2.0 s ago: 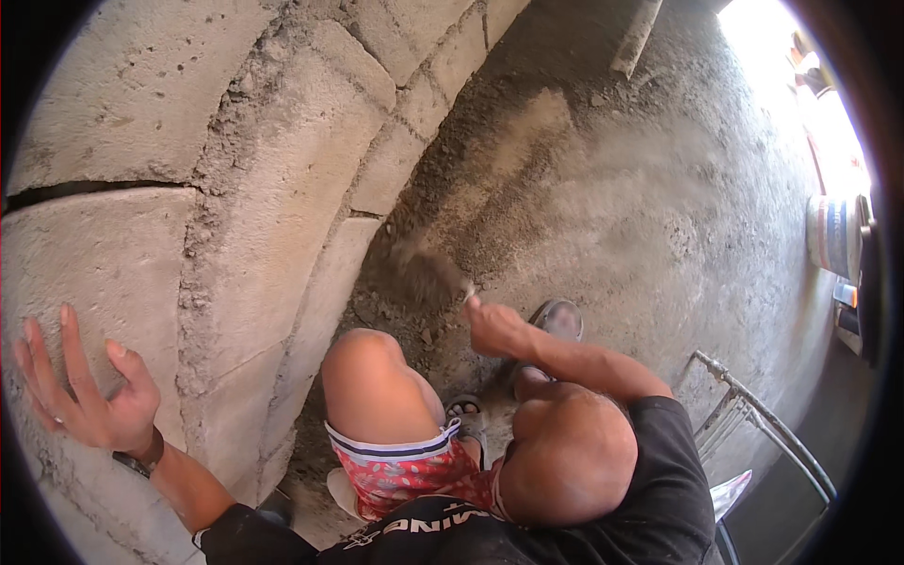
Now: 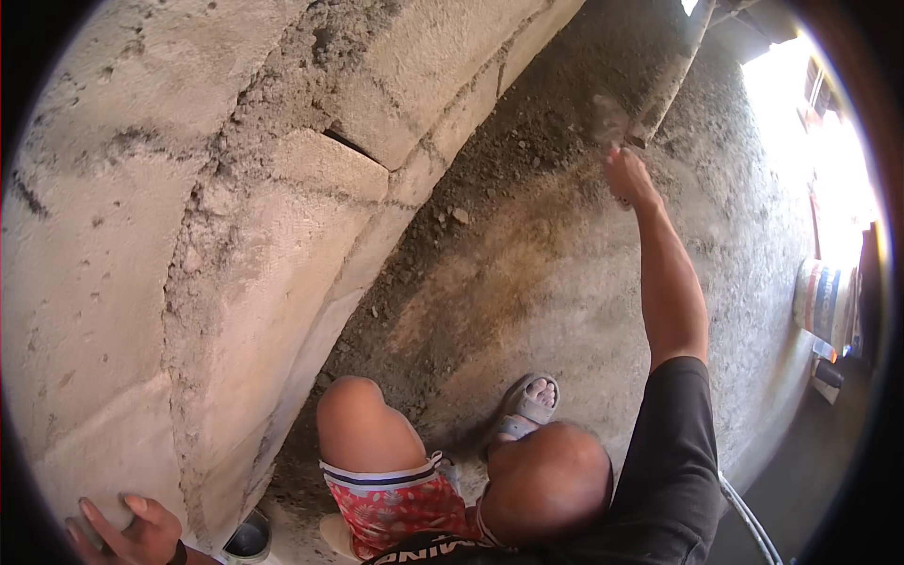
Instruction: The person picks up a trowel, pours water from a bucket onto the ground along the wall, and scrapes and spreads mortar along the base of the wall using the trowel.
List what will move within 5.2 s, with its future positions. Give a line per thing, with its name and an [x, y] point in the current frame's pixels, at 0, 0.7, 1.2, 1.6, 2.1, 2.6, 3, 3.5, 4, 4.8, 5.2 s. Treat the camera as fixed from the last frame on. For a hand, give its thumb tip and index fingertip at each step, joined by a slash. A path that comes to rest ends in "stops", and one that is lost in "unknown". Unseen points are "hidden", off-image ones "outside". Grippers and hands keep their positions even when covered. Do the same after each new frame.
pointed metal trowel: [612, 127] [615, 153] [488, 246] [603, 162] [454, 314] [507, 244] [531, 228] [410, 359] [558, 282] [421, 357] [345, 431]
left hand: [112, 496]/[74, 497] [114, 500]/[76, 494] [112, 494]/[74, 490] [117, 505]/[77, 496] [121, 507]/[80, 496] [118, 507]/[81, 497] [114, 503]/[79, 492] [108, 501]/[79, 491] [140, 543]/[106, 532] [145, 518]/[122, 506] unknown
right hand: [607, 157]/[612, 160] [618, 202]/[624, 198] [519, 302]/[519, 291] [601, 214]/[602, 198] [490, 364]/[487, 353] [531, 317]/[542, 298] [527, 303]/[531, 288] [441, 404]/[445, 395] [592, 360]/[592, 349] [483, 408]/[489, 399] [393, 458]/[393, 447]

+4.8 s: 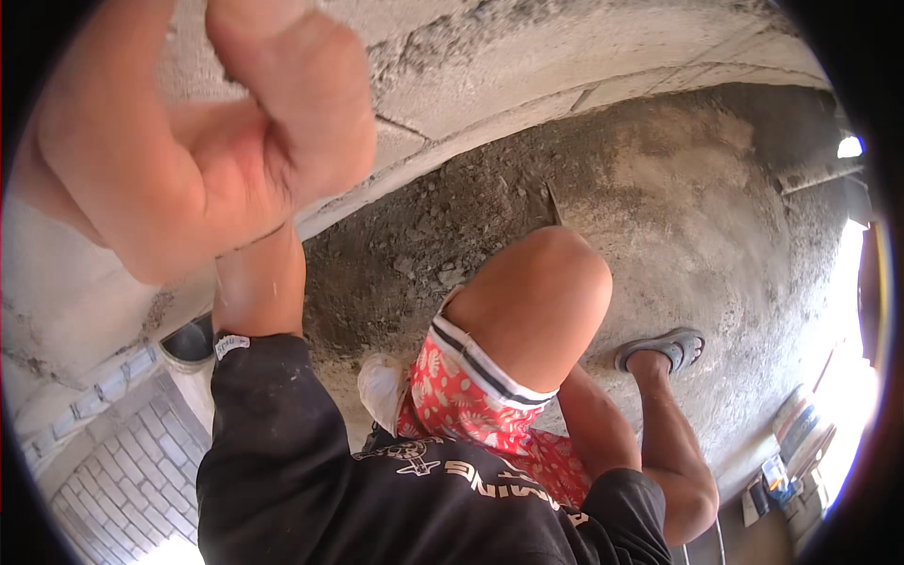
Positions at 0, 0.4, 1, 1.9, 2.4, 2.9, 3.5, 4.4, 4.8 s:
pointed metal trowel: [555, 212] [432, 243] [689, 171] [509, 197] [445, 212] [618, 202] [789, 322] [815, 246] [800, 220]
right hand: [589, 293]/[594, 289] [472, 299]/[475, 287] [659, 226]/[666, 213] [546, 284]/[551, 273] [498, 291]/[501, 277] [653, 300]/[639, 271] [782, 348]/[774, 353] [808, 266]/[803, 270] [794, 252]/[790, 257]

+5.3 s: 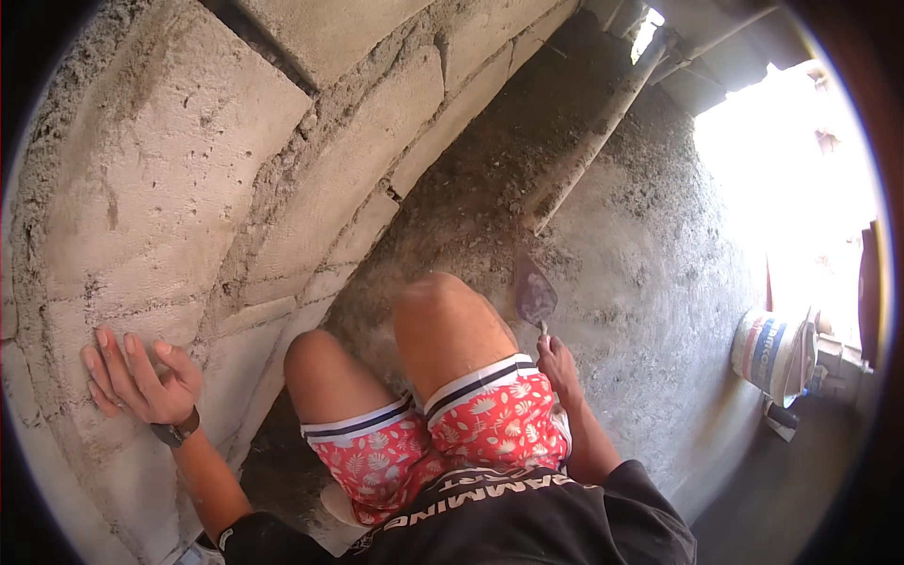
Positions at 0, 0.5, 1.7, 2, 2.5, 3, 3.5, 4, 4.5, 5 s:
pointed metal trowel: [535, 299] [525, 192] [489, 246] [523, 183] [474, 242] [495, 209] [519, 176] [517, 185] [504, 192] [486, 224]
left hand: [157, 346]/[127, 329] [145, 362]/[113, 347] [142, 368]/[108, 362] [141, 366]/[106, 360] [144, 358]/[111, 352] stops
right hand: [542, 339]/[545, 349] [482, 204]/[500, 209] [503, 282]/[506, 279] [511, 198]/[506, 214] [485, 278]/[489, 290] [492, 250]/[491, 249] [505, 217]/[508, 216] [503, 235]/[508, 236] [494, 221]/[491, 241] [477, 253]/[480, 276]

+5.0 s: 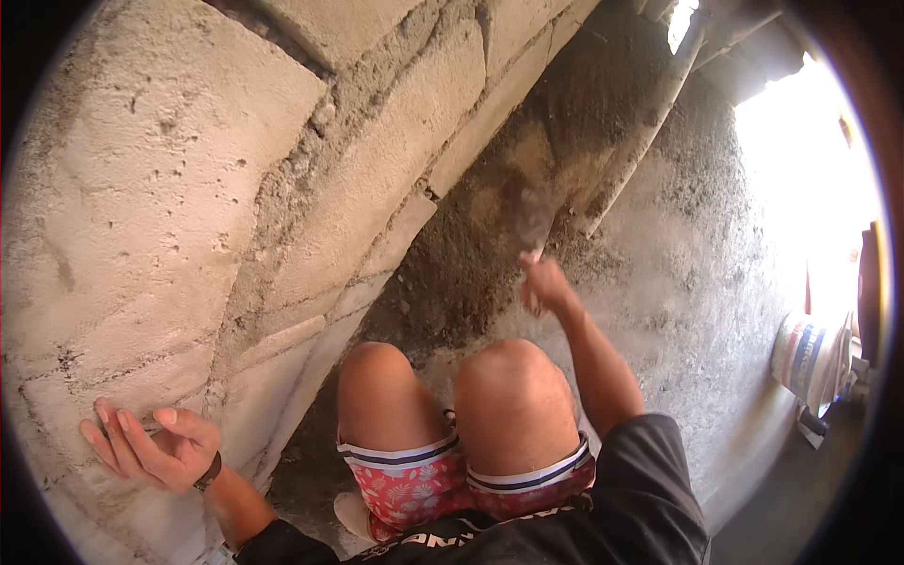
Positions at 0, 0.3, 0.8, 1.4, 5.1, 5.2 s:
pointed metal trowel: [533, 226] [552, 192] [502, 288] [504, 308] [647, 170] [649, 169]
left hand: [152, 413]/[113, 407] [154, 411]/[117, 405] [154, 411]/[116, 403] [147, 413]/[111, 405] outside outside
right hand: [524, 257]/[527, 282] [546, 235]/[549, 245] [531, 342]/[538, 341] [533, 347]/[535, 353] [671, 191]/[672, 200] [666, 195]/[667, 204]

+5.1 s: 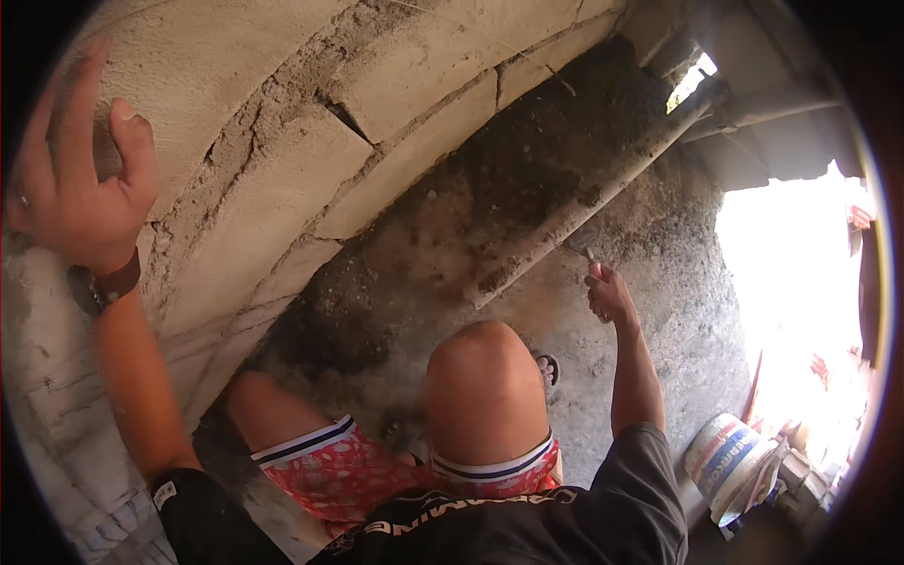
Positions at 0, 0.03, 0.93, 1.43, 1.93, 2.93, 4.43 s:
pointed metal trowel: [581, 246] [581, 246] [566, 190] [487, 235] [502, 188] [481, 235] [539, 163]
left hand: [103, 95]/[103, 55] [103, 95]/[103, 55] [103, 103]/[100, 48] [100, 107]/[102, 51] [105, 100]/[108, 38] [107, 107]/[111, 50] [100, 119]/[101, 59]
right hand: [600, 275]/[600, 284] [590, 279]/[591, 287] [518, 204]/[527, 197] [474, 271]/[479, 284] [500, 223]/[503, 221] [486, 290]/[491, 298] [541, 171]/[534, 175]

